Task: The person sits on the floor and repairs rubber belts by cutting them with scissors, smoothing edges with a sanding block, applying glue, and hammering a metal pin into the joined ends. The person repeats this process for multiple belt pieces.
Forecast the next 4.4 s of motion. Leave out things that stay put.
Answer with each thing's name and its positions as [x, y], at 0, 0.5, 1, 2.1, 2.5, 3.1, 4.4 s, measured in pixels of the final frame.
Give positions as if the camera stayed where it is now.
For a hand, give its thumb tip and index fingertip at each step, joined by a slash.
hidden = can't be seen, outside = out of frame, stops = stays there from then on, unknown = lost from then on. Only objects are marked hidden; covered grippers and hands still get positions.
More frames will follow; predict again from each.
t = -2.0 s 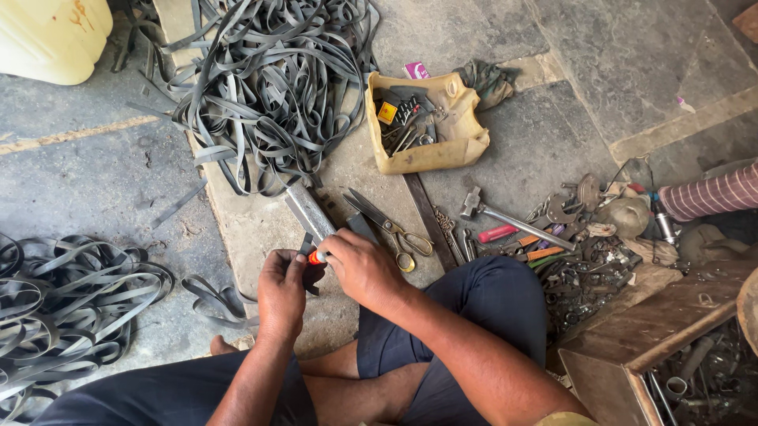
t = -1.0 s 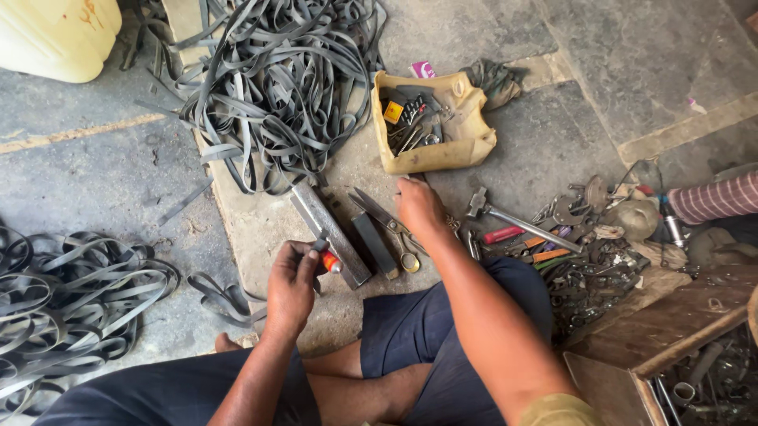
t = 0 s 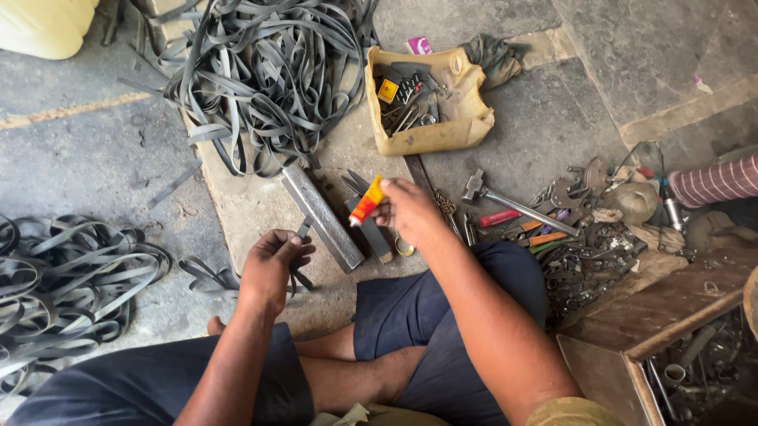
red and yellow glue tube: [367, 201] [368, 193] [363, 202] [350, 213] [351, 211] [355, 207] [357, 203]
dark grey rubber belt strip: [302, 232] [331, 232] [338, 230] stops
left hand: [299, 240]/[300, 241] [325, 239]/[327, 245] [333, 236]/[333, 241] stops
right hand: [382, 184]/[377, 189] [371, 193]/[373, 177] [366, 200]/[366, 191] [349, 214]/[354, 197] [348, 212]/[354, 195] [353, 209]/[358, 193] [354, 205]/[361, 190]

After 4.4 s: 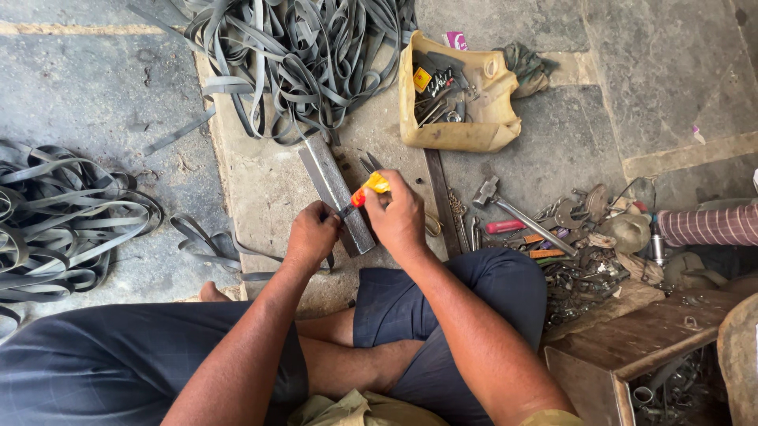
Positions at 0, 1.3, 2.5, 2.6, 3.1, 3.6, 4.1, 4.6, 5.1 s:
red and yellow glue tube: [370, 188] [370, 190] [374, 189] [372, 191] [414, 176] [434, 160] [421, 153] stops
right hand: [366, 190]/[376, 175] [367, 192]/[377, 178] [375, 188]/[385, 178] [375, 189]/[384, 178] [425, 165]/[427, 154] [433, 155]/[422, 156] [404, 158]/[404, 159] [415, 161]/[429, 150] [358, 239]/[354, 205]

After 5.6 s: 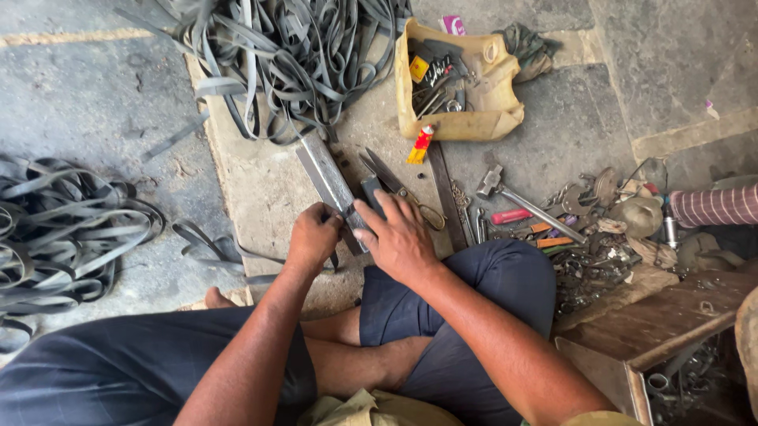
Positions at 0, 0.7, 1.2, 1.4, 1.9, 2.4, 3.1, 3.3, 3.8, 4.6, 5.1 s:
dark grey rubber belt strip: [346, 213] [343, 214] [343, 213] [341, 214] [345, 215] [343, 214] [343, 215] [339, 218] [334, 206] [310, 187] [311, 180]
left hand: [338, 218]/[336, 220] [338, 217]/[338, 219] [338, 218]/[337, 222] [338, 218]/[338, 222] [339, 218]/[338, 223] [338, 218]/[337, 223] [335, 218]/[336, 221] [334, 219]/[334, 223] [326, 213]/[326, 219] [304, 195]/[298, 195] [303, 191]/[303, 190]
right hand: [357, 235]/[356, 201] [352, 249]/[349, 210] [351, 252]/[349, 207] [349, 246]/[351, 200] [352, 242]/[356, 197] [351, 244]/[351, 201] [352, 239]/[356, 197] [350, 249]/[349, 204] [382, 219]/[389, 187] [334, 250]/[340, 198] [332, 248]/[344, 199]

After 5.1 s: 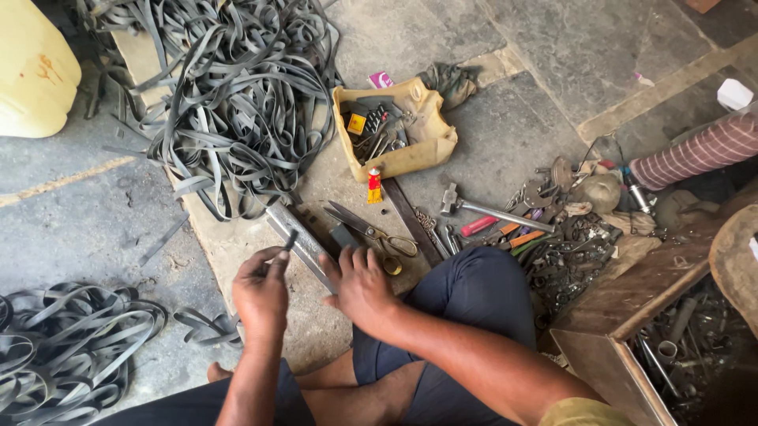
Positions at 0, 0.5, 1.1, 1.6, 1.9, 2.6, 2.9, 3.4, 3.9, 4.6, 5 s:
dark grey rubber belt strip: [290, 241] [286, 248] [299, 247] [276, 245] [289, 249] [293, 250] [298, 250] [265, 240] [290, 243] [335, 256] [336, 258]
left hand: [285, 253]/[285, 252] [286, 258]/[285, 253] [297, 260]/[295, 254] [274, 257]/[272, 250] [283, 258]/[285, 252] [290, 258]/[290, 253] [290, 259]/[290, 253] [270, 254]/[268, 253] [287, 247]/[287, 243] [322, 268]/[323, 261] [325, 271]/[324, 262]
right hand: [325, 299]/[324, 250] [316, 327]/[298, 307] [307, 321]/[306, 310] [301, 344]/[291, 306] [301, 344]/[290, 286] [306, 340]/[294, 300] [311, 325]/[307, 311] [305, 345]/[285, 305] [310, 336]/[295, 283] [341, 263]/[328, 250] [341, 271]/[333, 255]

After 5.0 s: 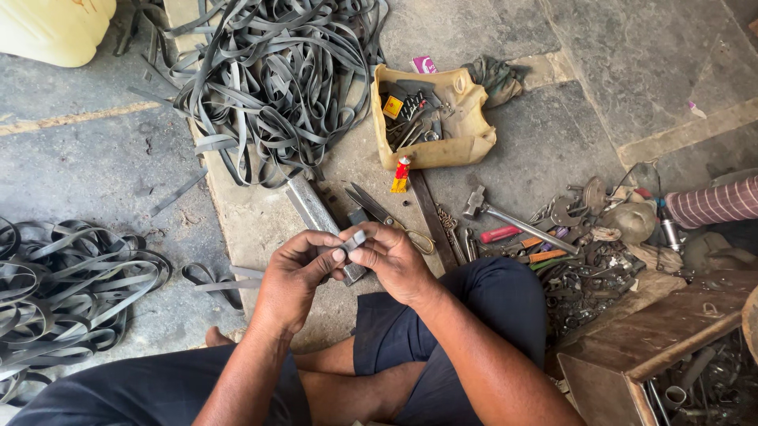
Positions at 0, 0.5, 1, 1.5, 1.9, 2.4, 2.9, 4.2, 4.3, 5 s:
dark grey rubber belt strip: [351, 243] [350, 243] [350, 243] [348, 252] [353, 262] [343, 257] [344, 259] [354, 262] [354, 256] [349, 252]
left hand: [338, 254]/[338, 244] [338, 253]/[338, 242] [340, 254]/[339, 243] [331, 255]/[329, 251] [326, 260]/[333, 252] [336, 266]/[341, 257] [340, 266]/[345, 260] [334, 262]/[332, 272] [333, 258]/[331, 267] [336, 258]/[331, 260]
right hand: [353, 257]/[348, 239] [354, 251]/[351, 238] [357, 249]/[354, 238] [378, 248]/[377, 243] [378, 250]/[373, 243] [352, 257]/[356, 252] [353, 256]/[356, 254] [397, 274]/[391, 253] [430, 262]/[426, 244] [378, 224]/[387, 217]

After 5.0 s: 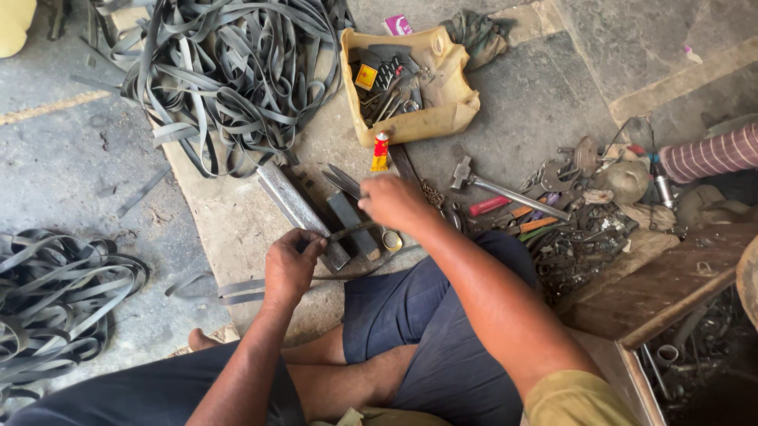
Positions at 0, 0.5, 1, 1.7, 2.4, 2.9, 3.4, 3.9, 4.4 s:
dark grey rubber belt strip: [335, 235] [333, 227] [324, 227] [315, 225] [314, 225] [316, 224] [314, 225] stops
metal-handled hammer: [503, 193] [507, 193] [491, 190] [360, 225] [363, 227] [363, 227] [366, 229] stops
left hand: [322, 243]/[317, 246] [320, 233]/[303, 244] [310, 234]/[309, 234] [313, 229]/[308, 227] [315, 233]/[306, 226] stops
right hand: [363, 204]/[372, 196] [484, 187]/[485, 172] [457, 174]/[467, 161] [340, 222]/[345, 205] [341, 222]/[350, 209] [342, 224]/[349, 208] [342, 223]/[349, 207] [350, 223]/[354, 215] [350, 220]/[346, 208]

